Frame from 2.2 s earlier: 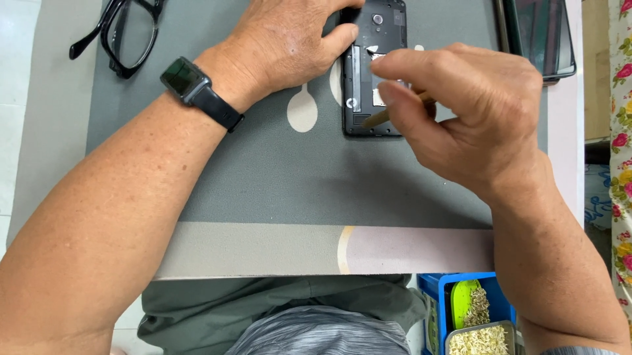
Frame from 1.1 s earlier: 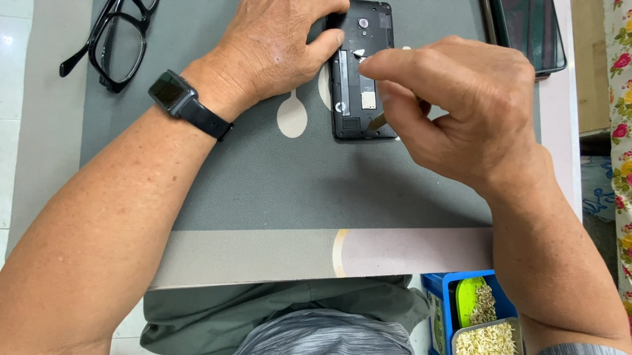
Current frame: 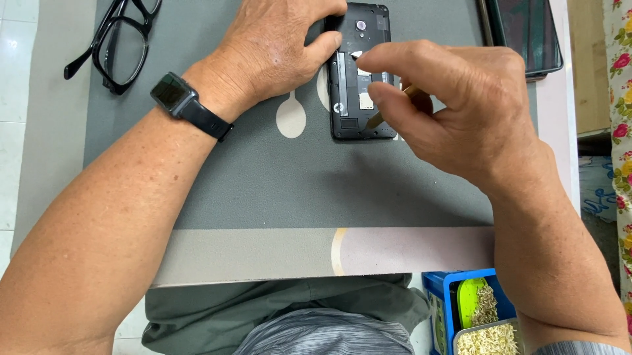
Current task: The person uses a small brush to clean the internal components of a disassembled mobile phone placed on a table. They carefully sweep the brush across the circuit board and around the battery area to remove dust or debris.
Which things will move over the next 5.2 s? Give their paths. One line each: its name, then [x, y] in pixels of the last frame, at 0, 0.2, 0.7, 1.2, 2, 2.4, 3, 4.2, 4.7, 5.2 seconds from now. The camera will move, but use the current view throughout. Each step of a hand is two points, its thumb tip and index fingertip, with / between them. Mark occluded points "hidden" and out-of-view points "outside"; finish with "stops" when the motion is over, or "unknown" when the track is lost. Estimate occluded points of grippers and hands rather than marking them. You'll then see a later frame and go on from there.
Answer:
thin brass-coloured hand tool: [395, 105] [393, 107] [393, 107] [394, 107] [395, 106] [397, 107] [401, 103] [407, 111] [406, 109] [404, 113]
left hand: [335, 34]/[336, 21] [334, 34]/[333, 26] [335, 34]/[334, 24] [336, 33]/[337, 22] [341, 38]/[336, 23] [339, 38]/[337, 24] [332, 31]/[336, 25] [292, 25]/[309, 9] unknown
right hand: [381, 78]/[372, 68] [402, 84]/[367, 75] [407, 86]/[368, 76] [396, 81]/[370, 76] [390, 81]/[373, 76] [383, 74]/[381, 79] [401, 73]/[384, 74] [410, 81]/[390, 76] [402, 81]/[390, 72] [411, 91]/[386, 87]

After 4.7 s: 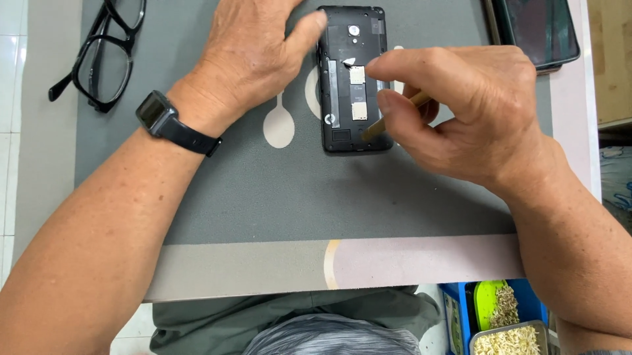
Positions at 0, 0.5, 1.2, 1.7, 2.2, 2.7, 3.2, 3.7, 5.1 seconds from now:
right hand: [391, 85]/[377, 78] [401, 97]/[372, 94] [391, 93]/[375, 91] [379, 93]/[373, 83] [394, 89]/[383, 84] [400, 95]/[380, 84] [395, 98]/[374, 89] [393, 97]/[376, 84] [384, 99]/[372, 87]

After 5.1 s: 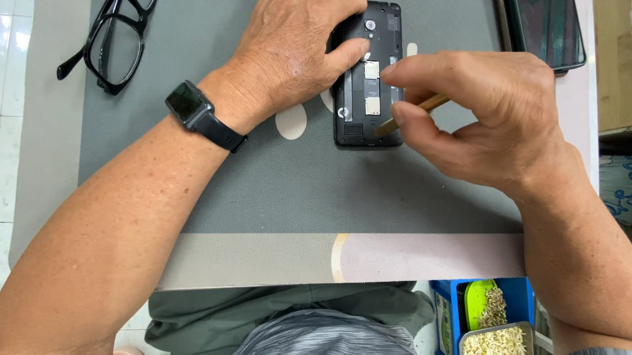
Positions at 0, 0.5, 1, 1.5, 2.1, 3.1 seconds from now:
right hand: [401, 94]/[391, 81] [397, 114]/[380, 97] [402, 103]/[385, 91] [393, 100]/[390, 81] [399, 105]/[379, 95] [395, 98]/[391, 79]

